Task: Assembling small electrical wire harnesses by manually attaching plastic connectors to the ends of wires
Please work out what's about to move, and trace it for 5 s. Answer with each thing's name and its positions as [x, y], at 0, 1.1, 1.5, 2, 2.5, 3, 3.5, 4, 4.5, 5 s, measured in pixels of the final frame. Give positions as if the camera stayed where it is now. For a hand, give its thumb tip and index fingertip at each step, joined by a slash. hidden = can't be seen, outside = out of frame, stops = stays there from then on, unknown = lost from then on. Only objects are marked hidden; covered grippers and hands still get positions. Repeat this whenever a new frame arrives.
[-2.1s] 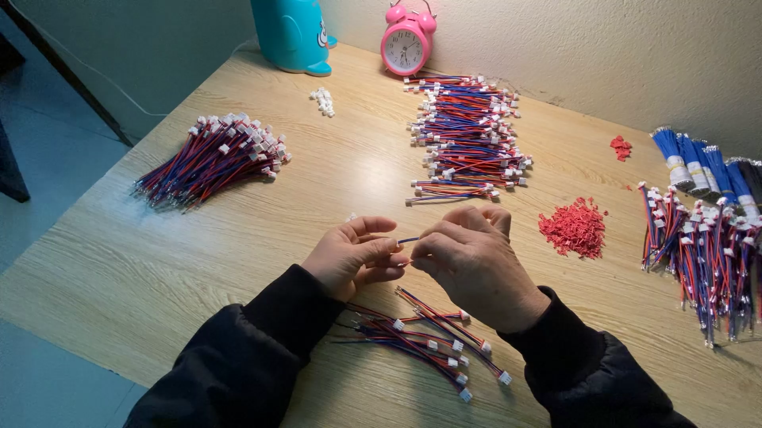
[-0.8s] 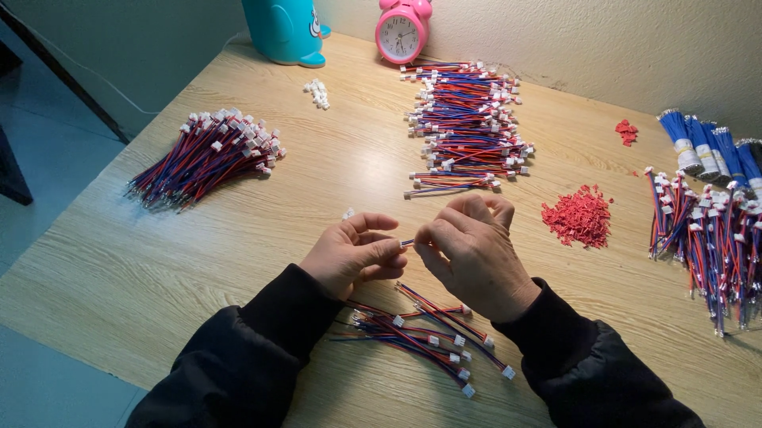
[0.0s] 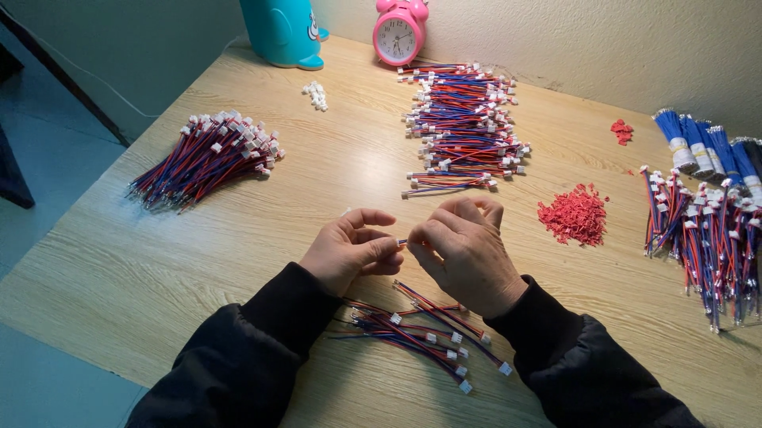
red and blue wire harness: [412, 241] [450, 197] [462, 209] stops
red and blue wire harness: [441, 310] [441, 310] [444, 315] [454, 285] [457, 270] [437, 262] [422, 246] [418, 245] [415, 252] [421, 251]
small white plastic connector: [398, 243] [417, 198] [426, 215] stops
left hand: [395, 242]/[392, 222] [421, 203]/[424, 195] [421, 251]/[432, 235] [449, 289]/[450, 254] [430, 268]/[436, 272] [408, 261]/[412, 262] [397, 239]/[404, 236] [407, 246]/[407, 246] [408, 247]/[406, 247] [349, 224]/[353, 212]
right hand: [412, 240]/[418, 246] [473, 313]/[480, 310] [470, 339]/[481, 334] [482, 300]/[483, 296] [476, 274]/[473, 268] [448, 256]/[448, 243] [431, 251]/[430, 256] [423, 249]/[423, 252] [418, 254]/[414, 256] [423, 251]/[421, 255]

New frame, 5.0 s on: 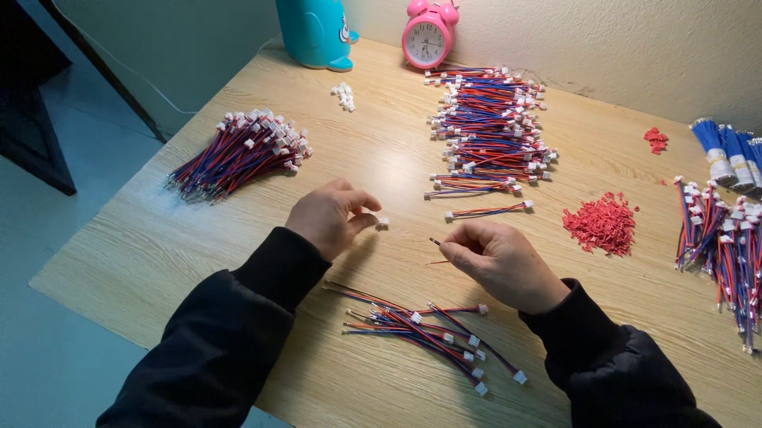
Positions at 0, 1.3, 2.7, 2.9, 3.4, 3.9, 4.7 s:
red and blue wire harness: [443, 251] [437, 259] [424, 231] [422, 199] [398, 172] stops
small white plastic connector: hidden [418, 246] [409, 220] [393, 173] [383, 161] [386, 168] [386, 170]
left hand: [373, 221]/[377, 210] [413, 243]/[417, 236] [405, 218]/[409, 214] [390, 168]/[392, 163] [376, 159]/[379, 154] [381, 166]/[385, 162] [382, 169]/[386, 165]
right hand: [445, 251]/[443, 255] [440, 257]/[439, 261] [428, 230]/[430, 233] [426, 199]/[428, 201] [400, 170]/[397, 169] [403, 174]/[401, 174] [405, 175]/[403, 175]

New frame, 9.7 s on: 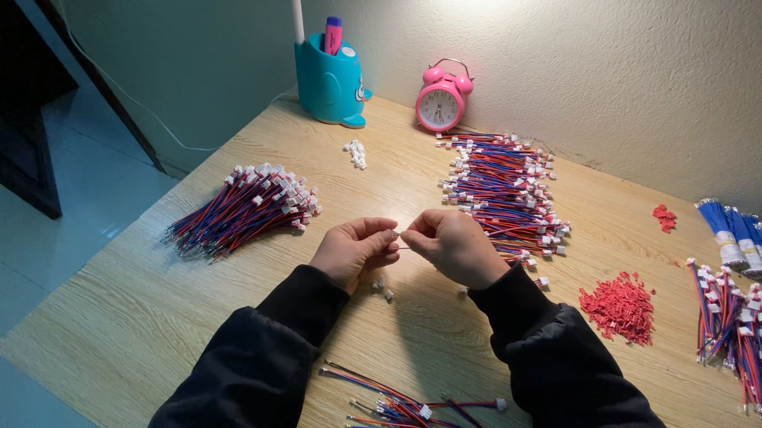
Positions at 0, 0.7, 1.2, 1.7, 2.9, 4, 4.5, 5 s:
red and blue wire harness: [402, 241] [404, 243] [406, 230] [398, 229] [399, 228] [487, 272] [487, 272] hidden
red and blue wire harness: [466, 414] [466, 414] [466, 414] [466, 414] [466, 414] [466, 414] [481, 348] [472, 282]
small white plastic connector: [394, 234] [395, 238] [386, 229] [386, 230] [390, 227] [444, 269] [444, 269] hidden
left hand: [391, 233]/[393, 227] [395, 237]/[393, 224] [382, 226]/[386, 223] [383, 227]/[388, 222] [384, 228]/[389, 223] [419, 245]/[422, 228] [431, 253]/[435, 240] [436, 257]/[450, 262]
right hand: [409, 237]/[411, 239] [406, 236]/[406, 238] [397, 236]/[397, 233] [401, 234]/[405, 231] [401, 228]/[404, 229] [494, 354]/[485, 334] [512, 364]/[511, 354] [502, 299]/[498, 284]

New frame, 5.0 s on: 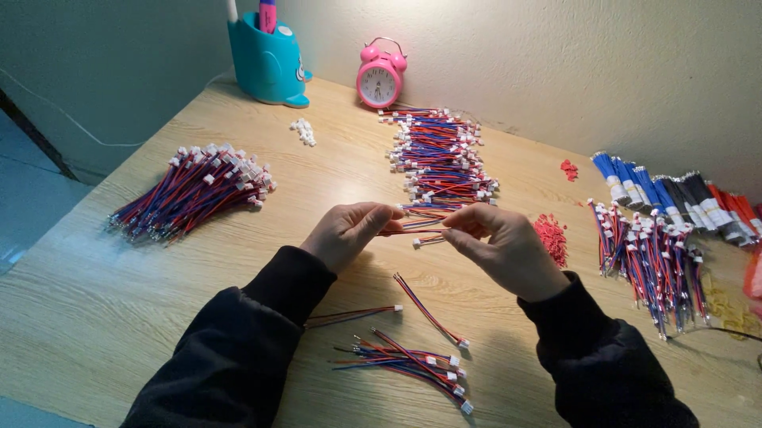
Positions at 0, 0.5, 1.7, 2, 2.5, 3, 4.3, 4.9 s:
red and blue wire harness: [423, 225] [396, 222] [371, 208] [371, 208] [370, 203] stops
left hand: [390, 208]/[403, 215] [385, 225]/[389, 224] [359, 211]/[360, 209] [361, 210]/[360, 209] [360, 204]/[361, 207] [356, 199]/[358, 202] [360, 200]/[360, 204] [362, 201]/[360, 200]
right hand: [449, 236]/[444, 224] [401, 229]/[395, 220] [382, 213]/[379, 217] [379, 211]/[377, 215] [378, 206]/[377, 210] [377, 206]/[378, 209] [377, 207]/[376, 208] [377, 204]/[374, 198]

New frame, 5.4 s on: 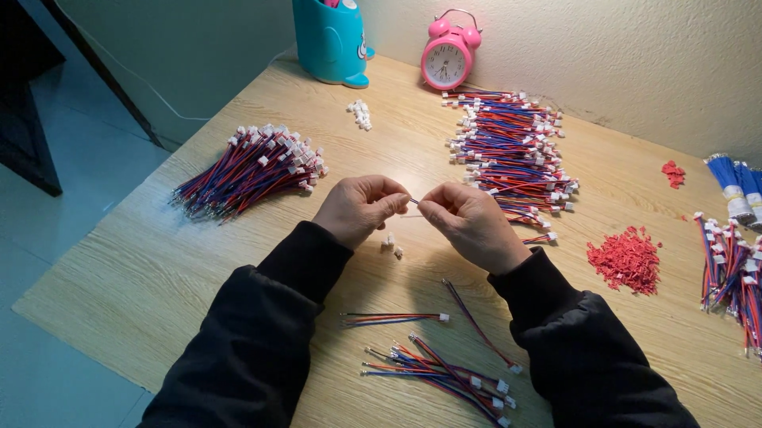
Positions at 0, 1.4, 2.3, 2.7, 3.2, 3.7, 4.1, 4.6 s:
red and blue wire harness: [417, 206] [425, 215] [422, 217] stops
left hand: [406, 197]/[408, 195] [411, 212]/[413, 201] [401, 202]/[405, 199] [402, 204]/[407, 201] [407, 209]/[409, 204] stops
right hand: [422, 204]/[422, 206] [434, 220]/[432, 221] [430, 216]/[426, 217] [427, 217]/[427, 218] [424, 215]/[428, 218] [428, 215]/[431, 220] [428, 217]/[428, 221] [426, 213]/[425, 216]

